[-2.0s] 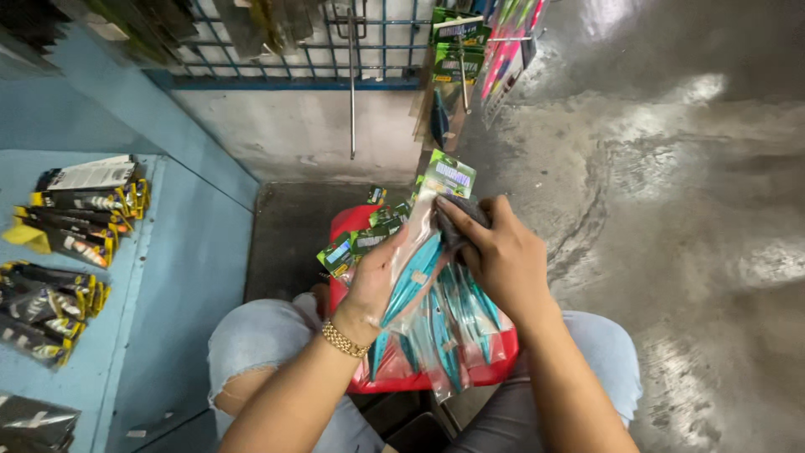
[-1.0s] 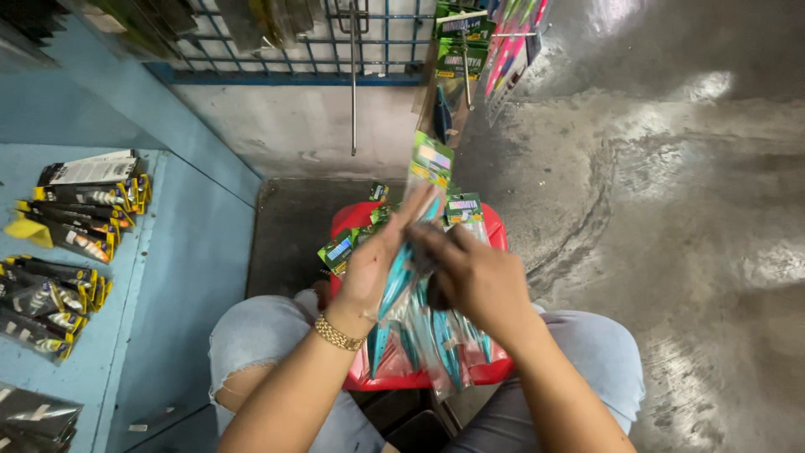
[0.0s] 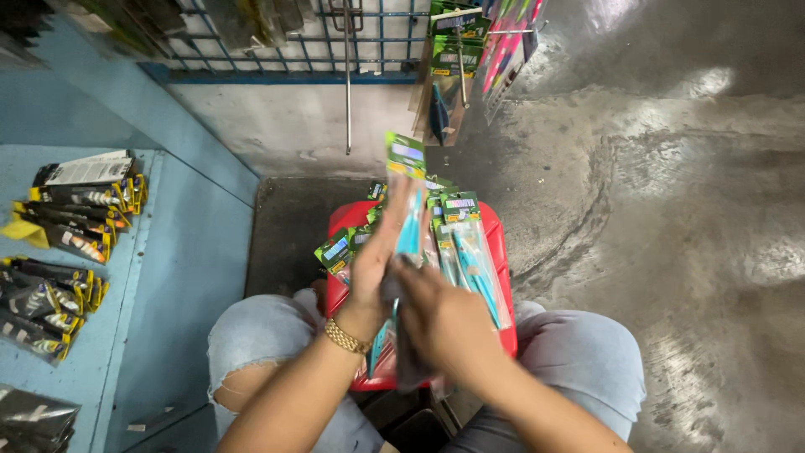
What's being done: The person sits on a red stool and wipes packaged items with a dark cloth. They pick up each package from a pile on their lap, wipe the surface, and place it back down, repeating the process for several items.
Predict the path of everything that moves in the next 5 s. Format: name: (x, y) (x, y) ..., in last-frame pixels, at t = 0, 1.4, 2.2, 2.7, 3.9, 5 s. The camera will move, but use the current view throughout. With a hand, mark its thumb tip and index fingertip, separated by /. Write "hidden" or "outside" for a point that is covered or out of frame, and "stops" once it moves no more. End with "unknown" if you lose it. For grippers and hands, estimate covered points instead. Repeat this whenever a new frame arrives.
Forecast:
packaged blue fishing lure with green header: (407, 224) (374, 222) (359, 213) (359, 212) (415, 239) (430, 267)
dark gray cloth: (407, 321) (406, 295) (388, 333) (399, 341) (452, 264) (430, 262)
left hand: (391, 224)/(402, 185) (341, 206)/(372, 173) (329, 206)/(353, 169) (326, 202)/(353, 166) (389, 224)/(430, 200) (390, 223)/(457, 228)
right hand: (406, 314)/(397, 268) (419, 315)/(388, 294) (406, 347)/(369, 340) (403, 353)/(383, 343) (465, 273)/(450, 249) (435, 277)/(426, 267)

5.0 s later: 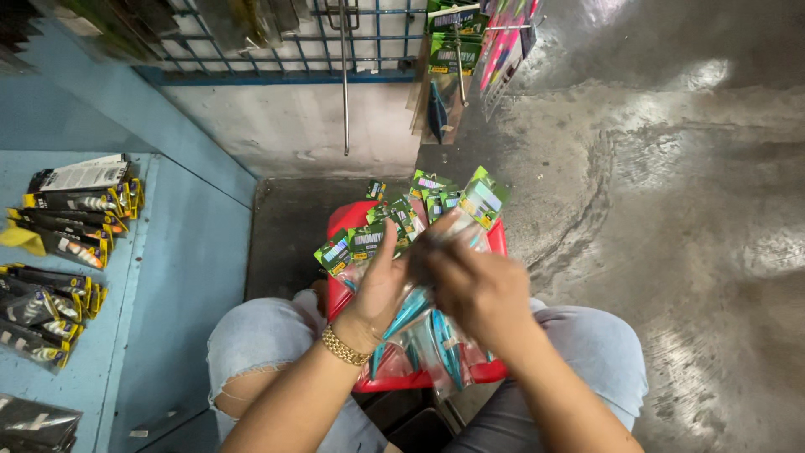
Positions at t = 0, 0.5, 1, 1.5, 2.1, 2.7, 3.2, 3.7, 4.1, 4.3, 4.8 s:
packaged blue fishing lure with green header: (430, 267) (431, 269) (432, 262) (432, 259) (435, 248) (433, 244) (420, 238) (419, 244) (402, 227) (406, 243) (425, 250)
dark gray cloth: (430, 262) (446, 256) (454, 249) (449, 253) (414, 289) (400, 304) (396, 299) (455, 264) (415, 353) (455, 317) (505, 264)
left hand: (390, 223)/(458, 227) (371, 221)/(468, 228) (376, 223)/(460, 225) (373, 225)/(447, 224) (373, 211)/(458, 223) (368, 218)/(459, 219) (368, 215)/(444, 223) (360, 214)/(441, 210) (379, 204)/(423, 195) (411, 219)/(425, 212) (421, 233)/(434, 213)
right hand: (436, 277)/(426, 267) (452, 267)/(442, 259) (467, 265)/(455, 251) (458, 270)/(449, 260) (423, 302)/(407, 300) (405, 314)/(386, 300) (402, 313)/(393, 297) (467, 262)/(454, 228) (407, 358)/(381, 344) (460, 312)/(436, 285) (518, 222)/(493, 204)

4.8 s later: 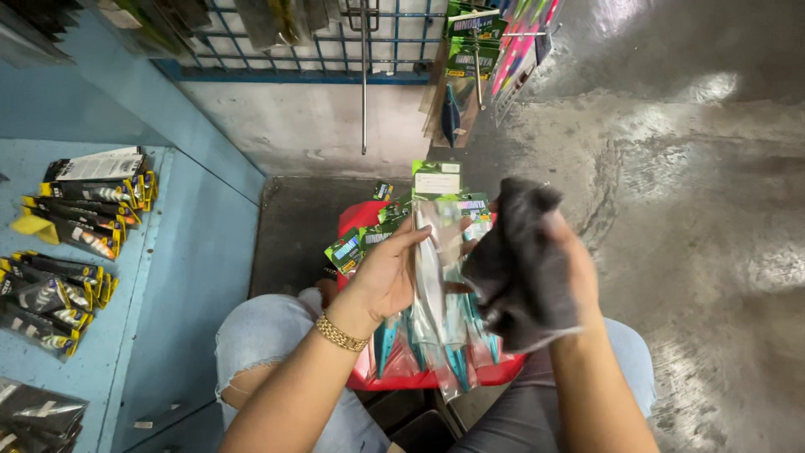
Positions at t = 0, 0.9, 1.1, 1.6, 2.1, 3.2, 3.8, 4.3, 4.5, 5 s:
packaged blue fishing lure with green header: (438, 252) (418, 238) (399, 223) (432, 240) (421, 241) (422, 243) (439, 249) (441, 259) stops
dark gray cloth: (518, 267) (442, 251) (433, 275) (430, 242) (467, 349) (471, 328) (466, 248) (466, 259) stops
left hand: (434, 234)/(448, 215) (413, 228)/(428, 212) (386, 201)/(401, 181) (421, 222)/(434, 208) (405, 211)/(433, 206) (407, 216)/(436, 219) (434, 238)/(447, 228) (440, 244)/(449, 220) (444, 246)/(454, 223) (445, 245)/(458, 222)
right hand: (532, 226)/(507, 207) (448, 270)/(427, 232) (448, 305)/(423, 277) (415, 264)/(438, 221) (459, 354)/(437, 354) (461, 327)/(442, 325) (472, 251)/(461, 221) (470, 269)/(449, 244) (474, 263)/(455, 235) (471, 263)/(454, 236)

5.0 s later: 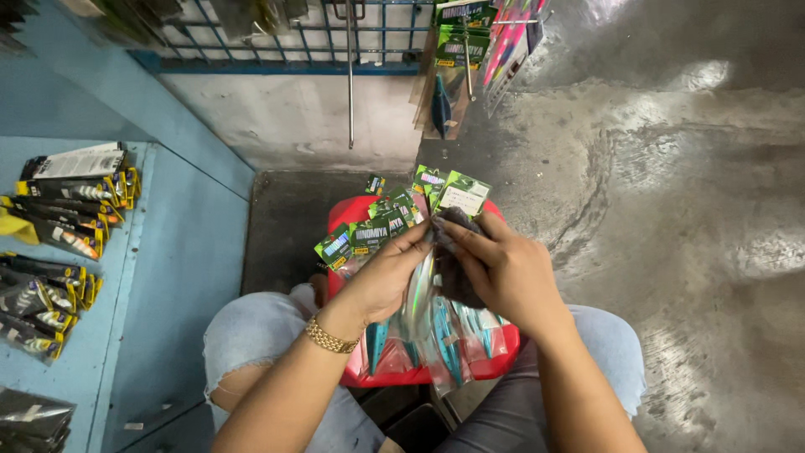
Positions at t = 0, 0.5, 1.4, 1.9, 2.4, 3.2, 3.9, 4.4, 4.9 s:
packaged blue fishing lure with green header: (433, 258) (433, 256) (430, 249) (435, 252) (427, 237) (416, 249) (411, 235) (414, 234) (398, 220)
dark gray cloth: (457, 255) (463, 256) (465, 249) (463, 256) (433, 284) (433, 321) (442, 304) (447, 281) (439, 298)
left hand: (437, 243)/(450, 219) (435, 246)/(446, 222) (427, 242)/(440, 218) (426, 240)/(441, 223) (413, 224)/(424, 201) (397, 223)/(408, 208) (394, 213)/(409, 195) (399, 216)/(415, 196) (368, 202)/(387, 178)
right hand: (463, 261)/(445, 234) (465, 255)/(449, 233) (465, 256)/(447, 228) (467, 261)/(446, 239) (439, 292)/(410, 283) (442, 341)/(440, 350) (438, 315)/(424, 314) (451, 296)/(433, 286) (439, 310)/(424, 302)

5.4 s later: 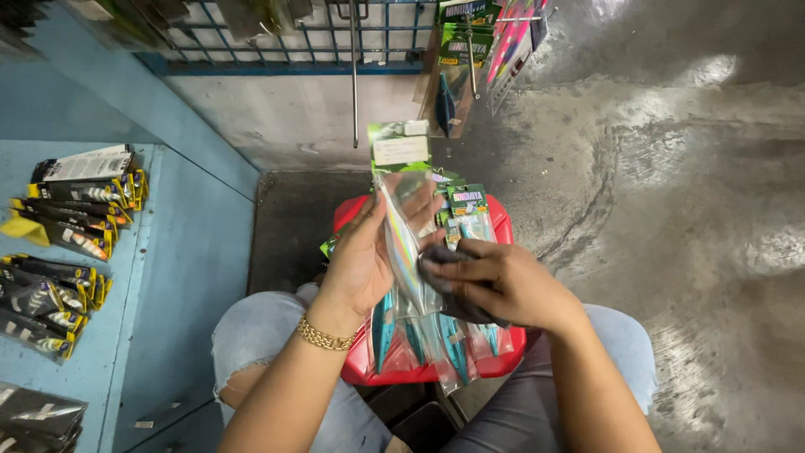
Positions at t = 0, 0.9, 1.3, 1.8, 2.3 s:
packaged blue fishing lure with green header: (410, 219) (392, 207) (396, 210) (381, 224) (390, 241)
dark gray cloth: (455, 283) (461, 294) (462, 284) (544, 238) (555, 229)
left hand: (384, 201)/(404, 177) (361, 199)/(381, 168) (369, 199)/(388, 171) (370, 204)/(397, 207) (374, 194)/(426, 225)
right hand: (450, 295)/(433, 283) (440, 315)/(437, 297) (449, 296)/(445, 289) (539, 204)/(544, 227) (543, 216)/(556, 209)

